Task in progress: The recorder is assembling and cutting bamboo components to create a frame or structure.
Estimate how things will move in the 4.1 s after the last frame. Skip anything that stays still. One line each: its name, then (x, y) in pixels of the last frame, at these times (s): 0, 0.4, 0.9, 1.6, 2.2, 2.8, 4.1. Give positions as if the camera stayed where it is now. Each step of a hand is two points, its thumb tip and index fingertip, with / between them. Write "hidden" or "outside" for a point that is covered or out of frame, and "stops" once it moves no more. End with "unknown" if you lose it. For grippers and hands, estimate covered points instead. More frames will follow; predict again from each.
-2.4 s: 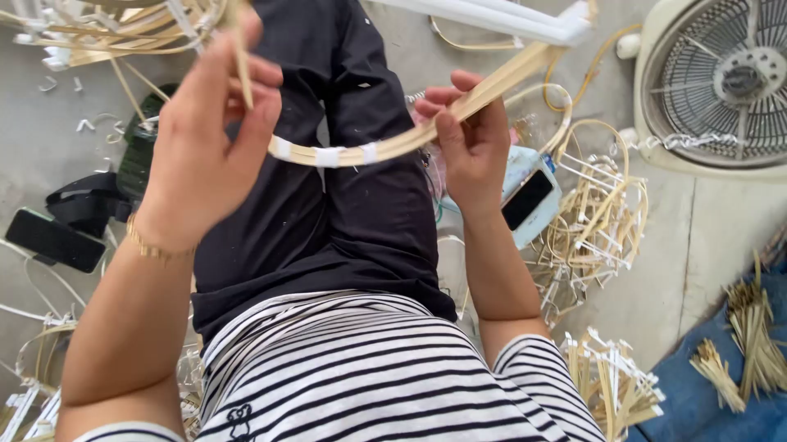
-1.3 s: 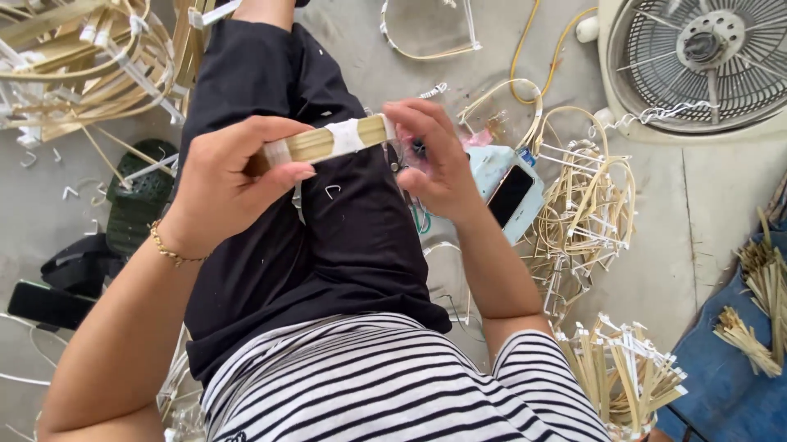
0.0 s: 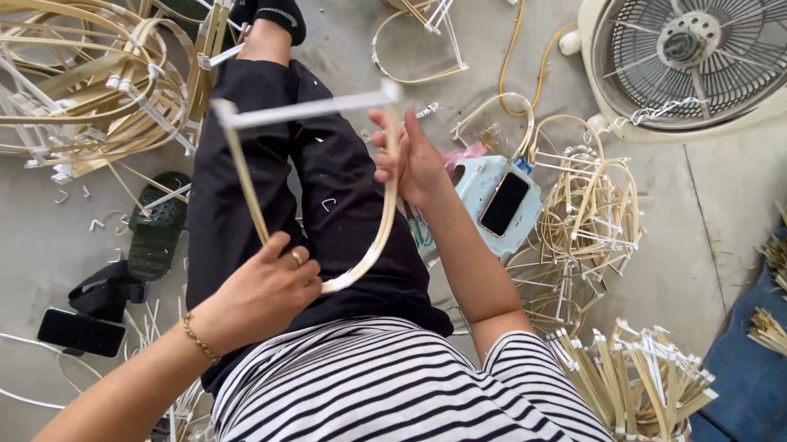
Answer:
U-shaped bamboo frame with white crossbar: (314, 184) (306, 217) (326, 157) (120, 81) hidden hidden hidden
U-shaped bamboo frame with white crossbar: (418, 44) (418, 44) (418, 44) (418, 44) (416, 55) (320, 127) (328, 191)
left hand: (306, 300)/(316, 293) (230, 199)/(190, 154) (241, 197)/(245, 165) (50, 120)/(74, 109) (259, 155)/(237, 130) (297, 128)/(297, 78) (283, 219)/(287, 199)
right hand: (416, 114)/(370, 116) (417, 148)/(375, 139) (463, 105)/(431, 66) (381, 70)/(380, 64) (382, 90)/(384, 83) (378, 109)/(356, 97) (396, 149)/(373, 138)

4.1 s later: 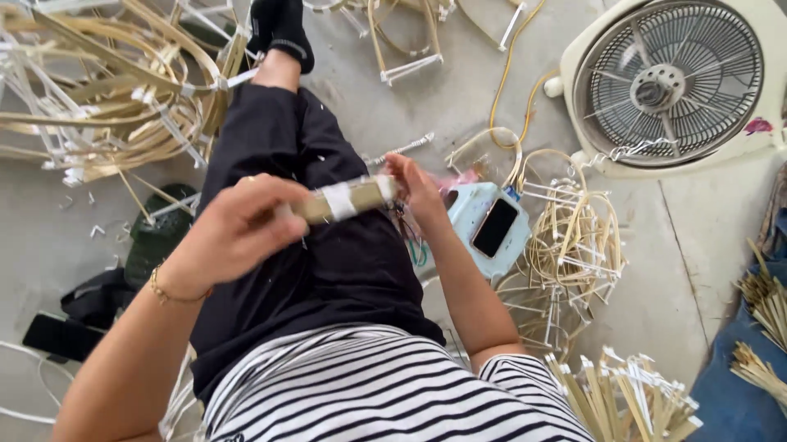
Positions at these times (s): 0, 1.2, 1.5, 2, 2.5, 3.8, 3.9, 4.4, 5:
U-shaped bamboo frame with white crossbar: (342, 203) (310, 216) (324, 223) (313, 222) (283, 221) (252, 264) (251, 265) (261, 228) (180, 237)
red-handled pruning shears: (395, 198) (395, 198) (395, 198) (395, 198) (395, 198) (395, 198) (395, 198) (395, 198) (393, 218)
left hand: (302, 225)/(306, 206) (256, 217)/(234, 184) (290, 244)/(266, 211) (264, 225)/(243, 192) (211, 182)/(209, 155) (336, 278)/(332, 254) (336, 280)/(332, 260) (309, 239)/(328, 219) (182, 208)/(185, 196)
right hand: (406, 165)/(383, 156) (376, 170)/(383, 143) (370, 169)/(387, 155) (369, 182)/(383, 166) (353, 242)/(358, 205) (357, 277)/(376, 295) (358, 282)/(377, 295) (365, 202)/(356, 224) (381, 243)/(418, 220)

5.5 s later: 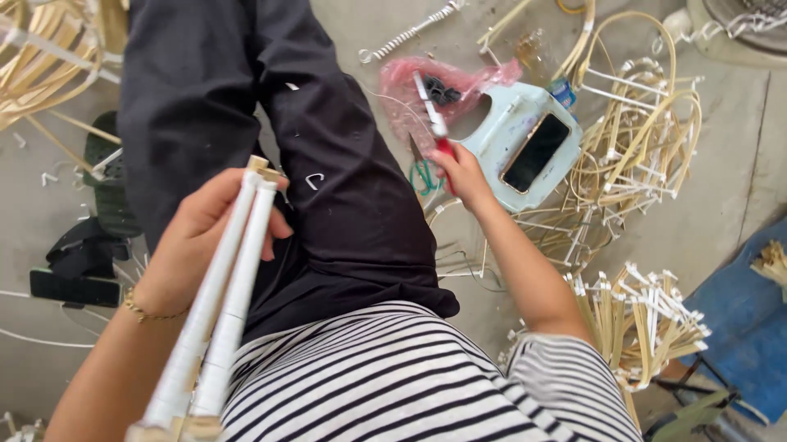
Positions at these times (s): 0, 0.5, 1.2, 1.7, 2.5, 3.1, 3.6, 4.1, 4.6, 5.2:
U-shaped bamboo frame with white crossbar: (215, 319) (233, 386) (217, 369) hidden hidden hidden hidden hidden hidden hidden
U-shaped bamboo frame with white crossbar: outside outside outside outside outside (277, 132) (273, 174) (291, 190) (298, 211) (300, 230)
red-handled pruning shears: (437, 125) (351, 263) (348, 230) (440, 96) (414, 86) stops
left hand: (249, 194)/(275, 178) (273, 245)/(299, 226) (276, 234)/(294, 230) unknown
right hand: (434, 154)/(436, 143) (396, 304)/(358, 225) (371, 249)/(357, 216) (429, 132)/(451, 102) outside (422, 124)/(403, 105) (404, 220)/(426, 123) (423, 200)/(393, 163) (427, 131)/(410, 135) (362, 195)/(353, 161)

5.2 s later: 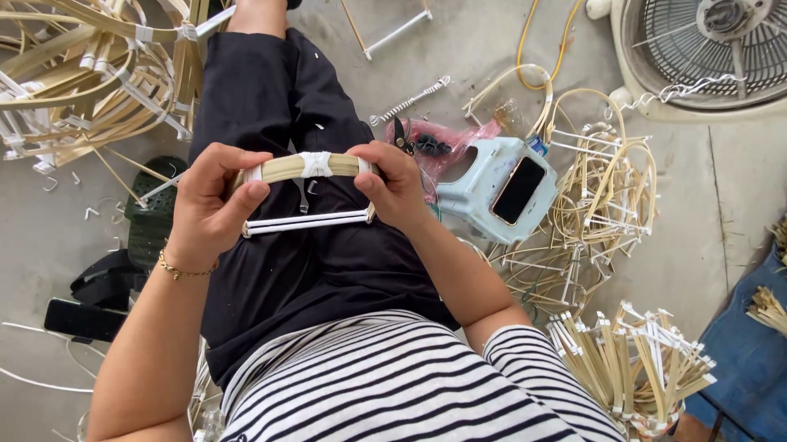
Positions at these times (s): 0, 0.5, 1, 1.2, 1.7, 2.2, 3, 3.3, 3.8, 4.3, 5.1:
U-shaped bamboo frame with white crossbar: (307, 190) (294, 161) (323, 197) (310, 198) (129, 107) hidden hidden hidden hidden hidden hidden
U-shaped bamboo frame with white crossbar: (384, 20) (384, 20) (384, 20) (384, 20) (384, 20) (384, 20) (299, 80) (299, 123) (291, 173) (301, 193) (248, 162)
left hand: (266, 183)/(265, 165) (234, 184)/(241, 171) (264, 199)/(212, 149) (233, 168)/(225, 145) (62, 96)/(77, 101) (282, 131)/(254, 92) (152, 53)/(216, 65) (218, 113)/(223, 91) (211, 160)/(185, 123) (210, 167)/(207, 135) (92, 99)/(117, 104)
right hand: (356, 177)/(349, 158) (408, 135)/(383, 141) (431, 136)/(411, 161) (427, 156)/(405, 185) (396, 151)/(372, 136) (384, 76)/(387, 69) (376, 80)/(382, 90) (385, 139)/(384, 121) (371, 153)/(365, 120) (361, 222)/(367, 173) (338, 239)/(330, 187)

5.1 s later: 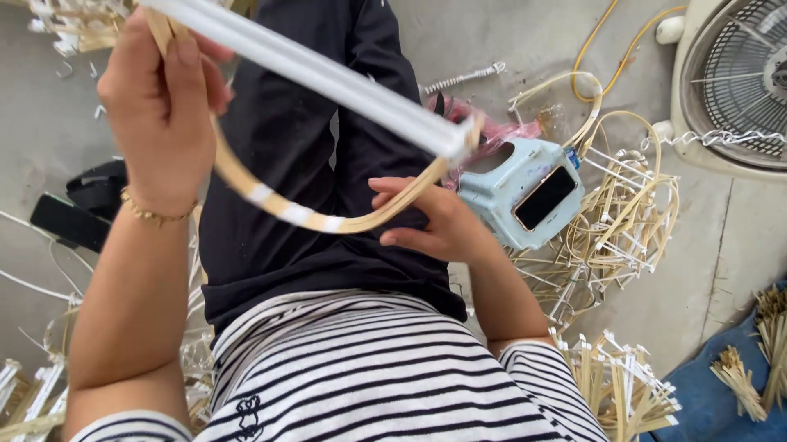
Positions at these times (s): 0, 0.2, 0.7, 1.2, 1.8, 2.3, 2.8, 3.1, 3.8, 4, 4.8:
U-shaped bamboo frame with white crossbar: (314, 135) (299, 218) (281, 222) (285, 221) (341, 185) (308, 214) (277, 241) (296, 294) (281, 300) (214, 241) hidden
red-handled pruning shears: (440, 110) (440, 110) (440, 110) (440, 110) (440, 110) (426, 141) (414, 177) (386, 204) (367, 202) (408, 147) (431, 132)
left hand: (176, 37)/(198, 47) (284, 128)/(302, 102) (349, 255)/(376, 233) (369, 258)/(373, 237) (339, 189)/(362, 167) unknown
right hand: (386, 234)/(392, 181) (481, 145)/(467, 129) (394, 206)/(401, 235) (383, 254)/(406, 280) (430, 128)/(428, 129) (420, 166)/(453, 147) (426, 238)/(410, 192) (406, 258)/(388, 179) (389, 235)/(379, 193) (406, 203)/(404, 167) (436, 67)/(445, 60)

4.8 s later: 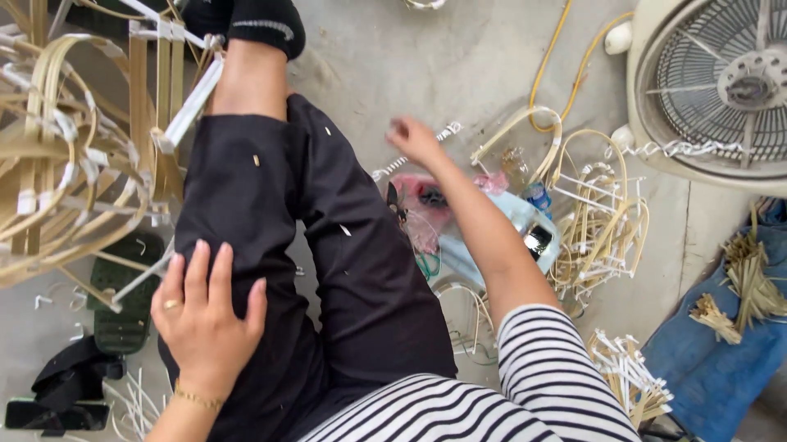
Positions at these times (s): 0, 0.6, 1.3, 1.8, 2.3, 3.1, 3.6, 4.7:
U-shaped bamboo frame with white crossbar: hidden (392, 24) (414, 94) (435, 162) (367, 397) outside outside outside
left hand: (257, 279)/(223, 247) (246, 271)/(218, 243) (248, 272)/(225, 246) (240, 292)/(217, 271) outside outside outside outside
right hand: (387, 137)/(394, 123) (367, 74)/(373, 73) outside (499, 205)/(480, 224) (468, 395)/(441, 427) outside outside/(377, 414) (411, 419)/(381, 374)

